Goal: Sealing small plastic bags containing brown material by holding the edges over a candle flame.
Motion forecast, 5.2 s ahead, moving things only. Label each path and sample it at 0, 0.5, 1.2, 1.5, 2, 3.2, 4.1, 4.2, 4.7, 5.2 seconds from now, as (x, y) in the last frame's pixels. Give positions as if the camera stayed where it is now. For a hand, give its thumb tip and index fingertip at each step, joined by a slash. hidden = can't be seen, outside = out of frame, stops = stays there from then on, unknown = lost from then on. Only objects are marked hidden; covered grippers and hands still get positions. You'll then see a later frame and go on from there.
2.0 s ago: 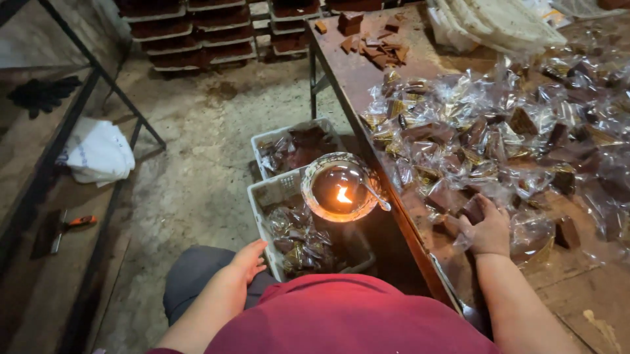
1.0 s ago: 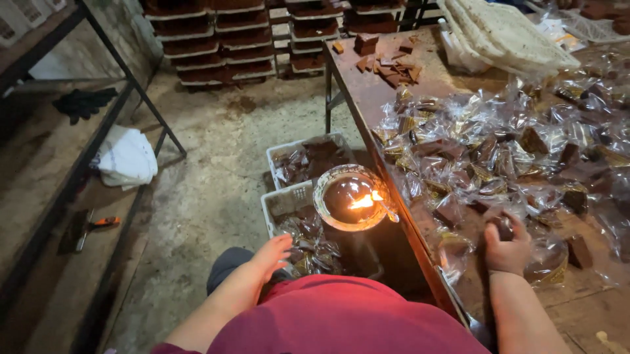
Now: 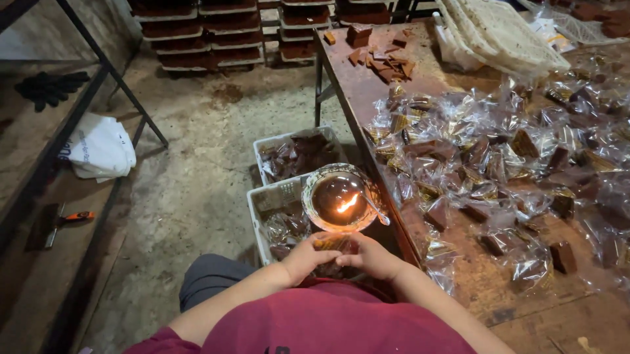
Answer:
small plastic bag with brown wedge: (335, 246) (333, 250) (330, 250) (341, 248) (336, 233) (307, 251) hidden hidden hidden hidden
small plastic bag with brown wedge: (437, 213) (437, 213) (437, 213) (437, 213) (437, 213) (430, 205) (329, 246) (323, 246) (329, 258) (328, 257)
left hand: (343, 254)/(337, 234) (342, 254)/(334, 239) (327, 235)/(324, 233) (353, 267)/(342, 250) (335, 229)/(338, 246) (304, 241)/(283, 238) (328, 251)/(325, 232) (321, 244)/(317, 233) (322, 245)/(320, 247) (339, 275)/(330, 249)
right hand: (324, 265)/(332, 253) (347, 238)/(350, 216) (347, 235)/(354, 244) (374, 214)/(372, 219) (382, 207)/(377, 208) (415, 207)/(428, 192) (327, 264)/(332, 226) (341, 250)/(345, 246) (332, 257)/(335, 243) (335, 241)/(342, 241)

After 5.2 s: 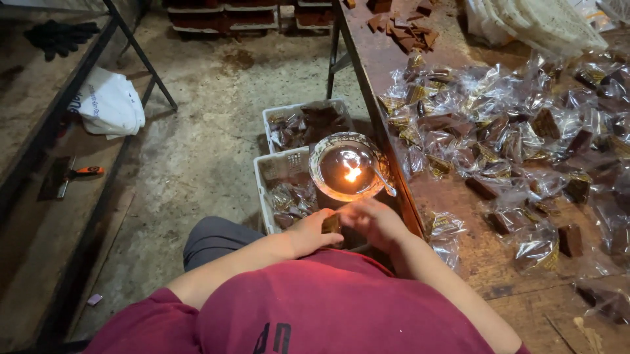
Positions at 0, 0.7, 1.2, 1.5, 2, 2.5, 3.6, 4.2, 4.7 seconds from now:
small plastic bag with brown wedge: (333, 224) (335, 192) (336, 195) (345, 201) (339, 230) hidden hidden hidden hidden
small plastic bag with brown wedge: (446, 235) (446, 235) (446, 235) (446, 235) (446, 235) (442, 223) (331, 224) (339, 227) (334, 227)
left hand: (342, 242)/(335, 216) (333, 202)/(336, 213) (335, 197)/(341, 210) (343, 213)/(344, 221) (342, 225)/(339, 200) (303, 207)/(294, 197) (326, 203)/(343, 207) (333, 220)/(331, 218) (348, 244)/(346, 213)
right hand: (342, 207)/(348, 208) (394, 181)/(386, 178) (394, 181)/(385, 180) (368, 188)/(360, 194) (341, 217)/(347, 229) (446, 242)/(432, 214) (345, 212)/(348, 212) (360, 207)/(359, 195) (346, 212)/(346, 214)

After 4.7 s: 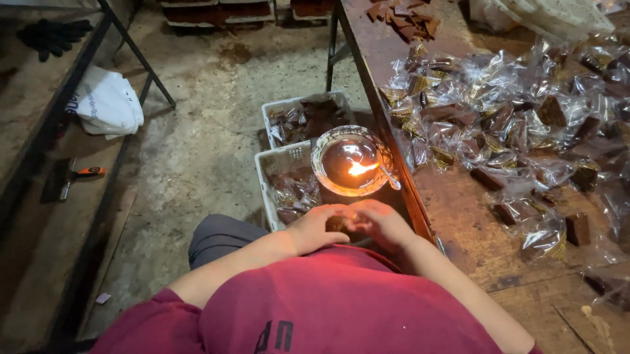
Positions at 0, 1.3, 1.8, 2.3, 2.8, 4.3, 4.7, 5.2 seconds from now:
small plastic bag with brown wedge: (340, 224) (353, 198) (342, 197) (346, 193) (342, 209) hidden hidden hidden
bunch of bagged brown wedges: hidden (474, 132) (474, 132) (474, 132) (474, 132) (474, 132) (474, 132) (451, 105)
left hand: (354, 240)/(351, 209) (349, 208)/(351, 224) (339, 191)/(345, 211) (341, 195)/(343, 211) (342, 204)/(334, 187) (226, 257)/(206, 248) (229, 261)/(208, 247) (224, 263)/(202, 249)
right hand: (351, 208)/(352, 210) (368, 192)/(364, 191) (359, 198)/(357, 196) (362, 197)/(362, 196) (345, 211)/(347, 216) (559, 164)/(605, 157) (488, 116)/(521, 97) (421, 110)/(437, 94)

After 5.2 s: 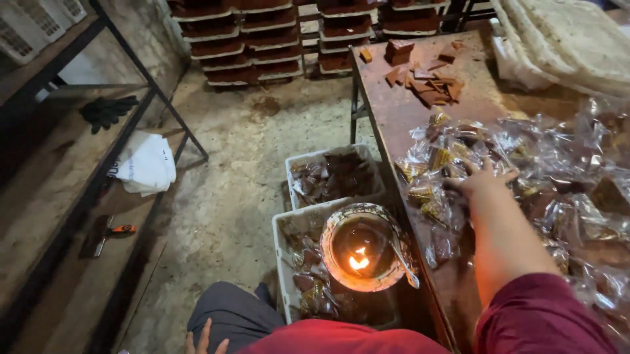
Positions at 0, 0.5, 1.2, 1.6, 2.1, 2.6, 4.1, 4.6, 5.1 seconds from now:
bunch of bagged brown wedges: (474, 175) (487, 210) (529, 318) (520, 337) stops
small plastic bag with brown wedge: hidden hidden hidden (554, 298) (350, 306) (349, 315) (347, 283) (350, 297) hidden
left hand: (230, 334)/(210, 316) (232, 320)/(210, 305) (239, 299)/(207, 285) (270, 283)/(275, 265) (355, 315)/(354, 294) (348, 301)/(346, 298) (350, 285)/(357, 293) (349, 299)/(342, 273) (331, 294)/(311, 278)
right hand: (439, 182)/(458, 162) (450, 202)/(470, 192) (506, 282)/(526, 279) (553, 313)/(560, 303) (339, 326)/(350, 311) (367, 284)/(368, 275) (398, 269)/(395, 264) (364, 289)/(366, 296) (412, 276)/(438, 257)

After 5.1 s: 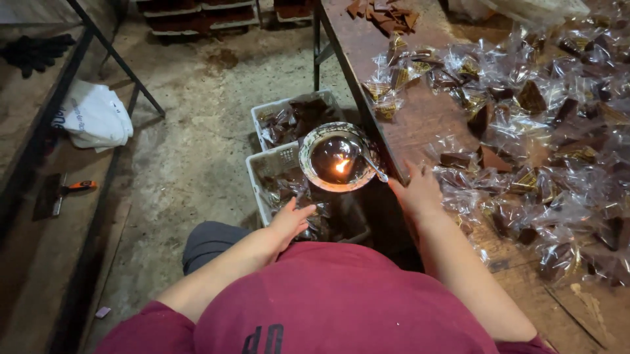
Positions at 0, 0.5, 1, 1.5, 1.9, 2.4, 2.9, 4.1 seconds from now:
small plastic bag with brown wedge: (411, 183) (360, 197) (333, 216) (332, 221) (334, 217) (328, 192) (344, 197) hidden
small plastic bag with brown wedge: hidden hidden (454, 182) (454, 182) (454, 182) (454, 182) (454, 182) (456, 168)
left hand: (316, 207)/(294, 202) (323, 207)/(325, 199) (329, 213)/(325, 207) (344, 242)/(338, 210) (353, 234)/(345, 218) (328, 199)/(332, 210) (344, 216)/(341, 224) (319, 211)/(315, 197)
right hand: (387, 179)/(407, 163) (335, 200)/(352, 183) (345, 195)/(341, 187) (340, 205)/(341, 208) (338, 204)/(332, 201) (393, 170)/(384, 164) (346, 189)/(345, 196) (448, 159)/(455, 159)

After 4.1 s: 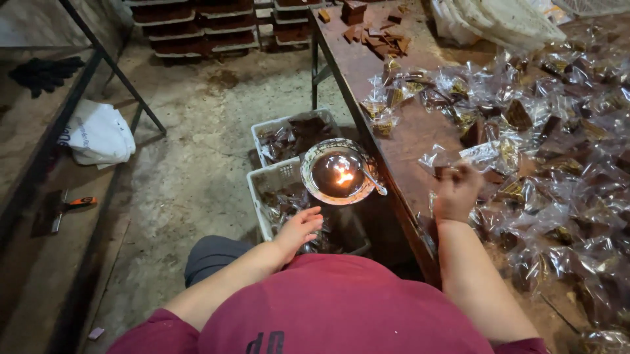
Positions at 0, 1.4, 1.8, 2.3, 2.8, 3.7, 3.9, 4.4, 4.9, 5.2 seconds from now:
small plastic bag with brown wedge: (453, 177) (324, 223) (327, 224) (332, 221) (328, 224) (341, 217) (329, 201) (332, 201) (340, 216) (330, 215)
left hand: (322, 221)/(318, 208) (326, 223)/(320, 208) (328, 223)/(322, 211) (324, 215)/(324, 216) (326, 213)/(325, 214) (348, 240)/(340, 223) (333, 209)/(335, 216) (336, 205)/(338, 214) (347, 222)/(346, 228) (338, 223)/(323, 198)
right hand: (445, 169)/(451, 169) (330, 232)/(332, 219) (337, 226)/(335, 199) (353, 209)/(358, 184) (337, 223)/(344, 218) (380, 184)/(376, 182) (373, 188)/(367, 184) (380, 183)/(374, 187) (348, 203)/(347, 206) (337, 226)/(342, 229)

